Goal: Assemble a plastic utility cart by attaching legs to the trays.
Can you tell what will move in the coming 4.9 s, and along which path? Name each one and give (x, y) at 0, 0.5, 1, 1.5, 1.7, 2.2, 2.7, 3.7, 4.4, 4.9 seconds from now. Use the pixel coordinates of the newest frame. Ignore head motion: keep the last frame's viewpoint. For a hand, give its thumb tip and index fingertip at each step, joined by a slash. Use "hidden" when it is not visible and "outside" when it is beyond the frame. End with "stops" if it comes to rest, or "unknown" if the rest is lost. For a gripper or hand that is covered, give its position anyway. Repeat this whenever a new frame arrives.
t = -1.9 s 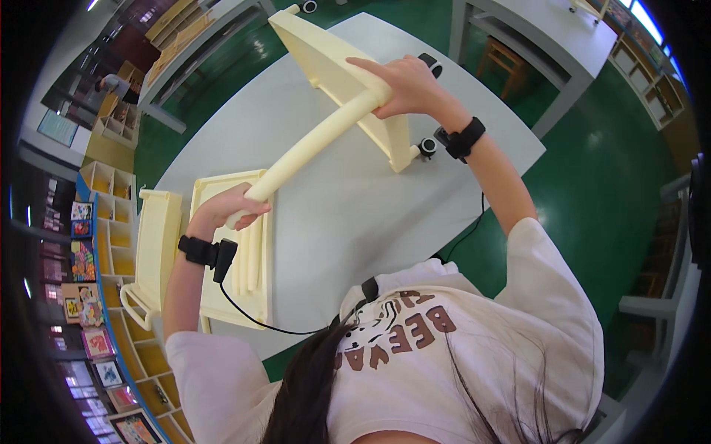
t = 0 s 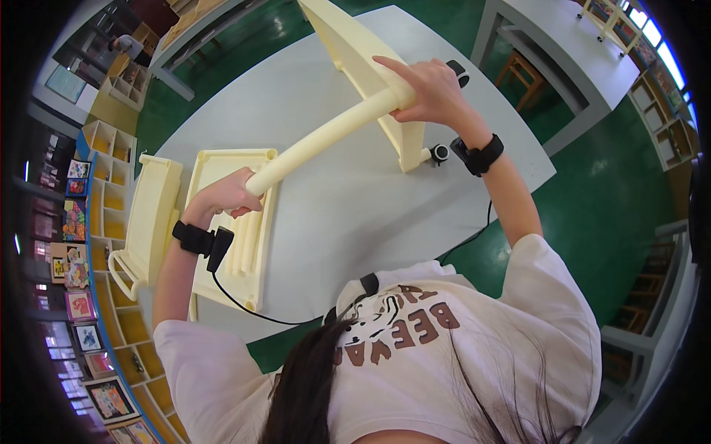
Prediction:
cream plastic tube leg: (322, 137) (324, 157) (320, 149) (308, 132) (309, 132) (312, 142) (308, 152) (293, 214) (306, 209) (310, 211)
left hand: (256, 207)/(251, 200) (269, 238)/(261, 228) (271, 215)/(268, 192) (233, 172)/(233, 159) (233, 176)/(237, 159) (242, 201)/(250, 188) (252, 227)/(253, 213) (283, 263)/(275, 261) (296, 256)/(291, 254) (296, 258)/(289, 253)
right hand: (398, 106)/(380, 60) (399, 110)/(375, 63) (401, 110)/(379, 65) (393, 107)/(380, 63) (394, 106)/(380, 62) (388, 108)/(375, 65) (388, 111)/(373, 67) (388, 102)/(379, 61) (393, 97)/(391, 58) (395, 96)/(393, 52)

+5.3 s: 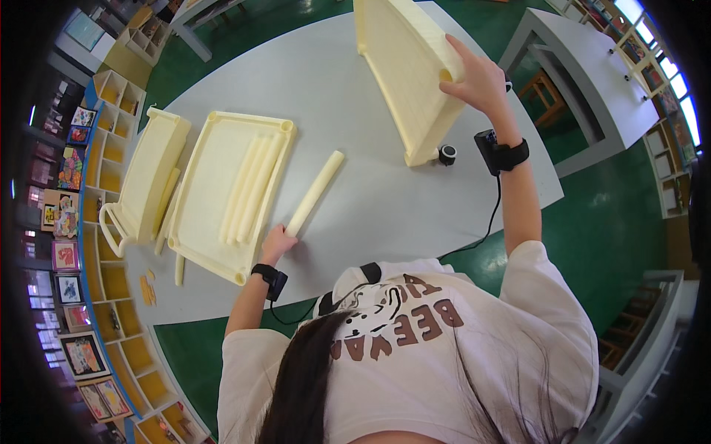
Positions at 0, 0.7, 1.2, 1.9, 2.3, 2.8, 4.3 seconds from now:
cream plastic tray with caster wheels: (409, 75) (443, 67) (447, 91) (431, 109) (396, 110) stops
cream plastic tube leg: (314, 193) (308, 200) (301, 202) (301, 197) (307, 190) (302, 199) (294, 205)
left hand: (295, 240)/(286, 234) (290, 248)/(287, 240) (285, 253)/(285, 245) (294, 248)/(294, 241) (298, 241)/(292, 231) (294, 231)/(282, 210) (283, 285)/(286, 273)
right hand: (444, 81)/(450, 37) (524, 82)/(520, 50) (510, 155)/(513, 140) (449, 212)/(471, 182) (407, 263)/(394, 237) (403, 259)/(387, 237) (296, 219)/(286, 208)

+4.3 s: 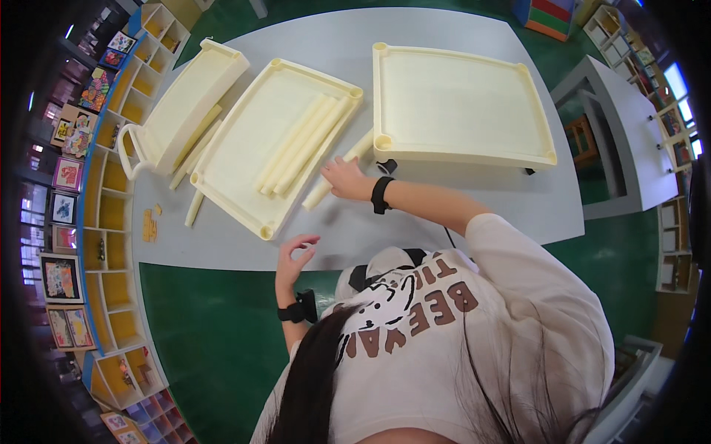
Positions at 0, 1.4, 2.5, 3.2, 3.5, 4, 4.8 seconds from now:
cream plastic tray with caster wheels: (461, 105) (454, 113) (459, 132) (461, 128) (465, 130) (480, 146) (473, 140)
cream plastic tube leg: (340, 172) (515, 148) (455, 147) (420, 135) (413, 133) (414, 143) (428, 158)
left hand: (312, 249)/(317, 238) (368, 161)/(382, 161) (380, 176)/(389, 180) (383, 173)/(380, 181) (381, 182)/(376, 184) (400, 151)/(408, 152) (395, 156)/(395, 161)
right hand: (338, 187)/(330, 173) (591, 114)/(580, 120) (453, 140)/(463, 142) (406, 157)/(425, 140) (389, 134)/(407, 137) (389, 151)/(401, 145) (404, 112)/(419, 136)

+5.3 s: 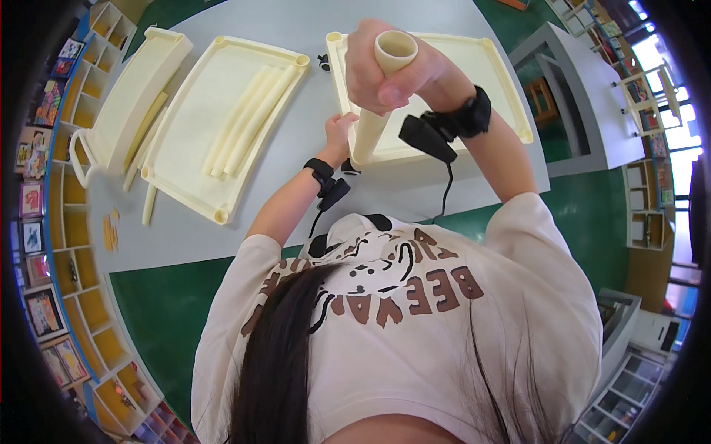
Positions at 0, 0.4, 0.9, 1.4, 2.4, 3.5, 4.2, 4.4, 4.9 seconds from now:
cream plastic tube leg: (375, 111) (389, 120) (379, 115) (381, 110) (368, 119) (370, 114) (351, 96) stops
left hand: (355, 116)/(351, 121) (355, 115)/(355, 123) (356, 116)/(353, 123) (356, 116)/(354, 125) (358, 112)/(359, 120) (358, 118)/(355, 128) (325, 106)/(319, 110) (274, 125)/(262, 122) (249, 150)/(239, 140)
right hand: (392, 102)/(402, 92) (375, 65)/(385, 89) (387, 110)/(398, 103) (373, 75)/(387, 88) (406, 76)/(408, 75) (363, 66)/(403, 79) (391, 92)/(384, 51) (445, 108)/(439, 89) (494, 115)/(486, 115)

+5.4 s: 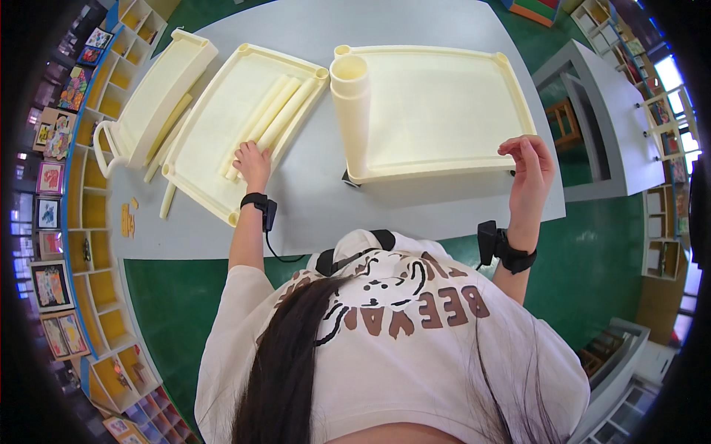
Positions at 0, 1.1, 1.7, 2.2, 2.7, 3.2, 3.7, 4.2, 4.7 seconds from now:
cream plastic tube leg: (352, 122) (352, 122) (352, 122) (332, 122) (278, 103) (273, 104) stops
cream plastic tube leg: (281, 119) (283, 73) (425, 169) (577, 139) (581, 154) (574, 148) (576, 158) (571, 149) (574, 150)
left hand: (267, 150)/(255, 145) (224, 137)/(199, 133) (309, 181)/(326, 181) (366, 124)/(355, 118) (296, 97)/(288, 97) (289, 97)/(279, 98) (284, 101)/(275, 101) (281, 99)/(272, 100) (287, 98)/(278, 98)
right hand: (525, 141)/(515, 142) (485, 179)/(489, 180) (399, 181)/(361, 160) (568, 124)/(569, 126) (586, 138)/(586, 143) (575, 139)/(576, 143) (582, 149)/(581, 153) (560, 134)/(561, 138) (586, 142)/(583, 142)

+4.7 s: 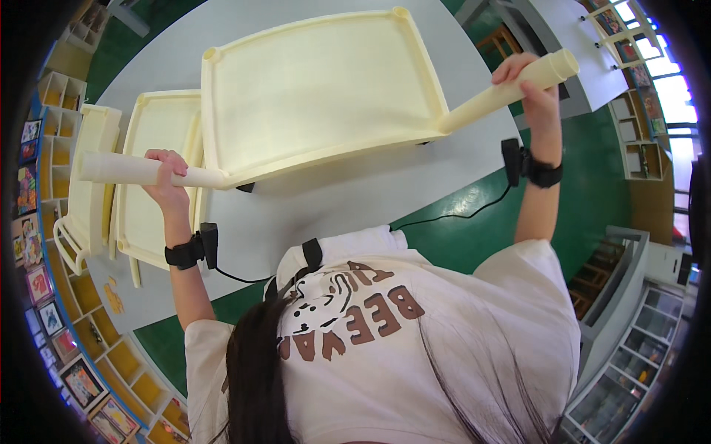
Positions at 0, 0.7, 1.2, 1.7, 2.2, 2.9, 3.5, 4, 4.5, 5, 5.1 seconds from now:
cream plastic tray with caster wheels: (320, 95) (325, 95) (317, 97) (317, 95) (314, 96) (299, 112) (290, 105) (291, 104) (311, 70) (298, 61) (299, 61)
cream plastic tube leg: (158, 172) (155, 171) (158, 169) (155, 170) (154, 177) (162, 193) (159, 177) (164, 180) (235, 139) (310, 104) (320, 105)
cream plastic tube leg: (505, 92) (499, 96) (500, 95) (499, 94) (491, 85) (492, 87) (490, 89) (495, 86) (475, 9) outside outside
left hand: (171, 157)/(164, 161) (162, 153)/(158, 157) (167, 155)/(162, 158) (164, 154)/(161, 159) (164, 163)/(159, 166) (174, 175)/(168, 177) (178, 160)/(174, 166) (187, 161)/(181, 168) (268, 195)/(247, 135) (325, 185)/(290, 103) (334, 188)/(307, 103)
right hand: (518, 82)/(515, 81) (518, 46)/(519, 56) (522, 63)/(524, 65) (526, 43)/(531, 65) (516, 27)/(518, 44) (530, 31)/(525, 41) (527, 26)/(527, 39) (522, 35)/(519, 41) outside/(492, 5) (302, 149)/(312, 92) (295, 130)/(311, 93)

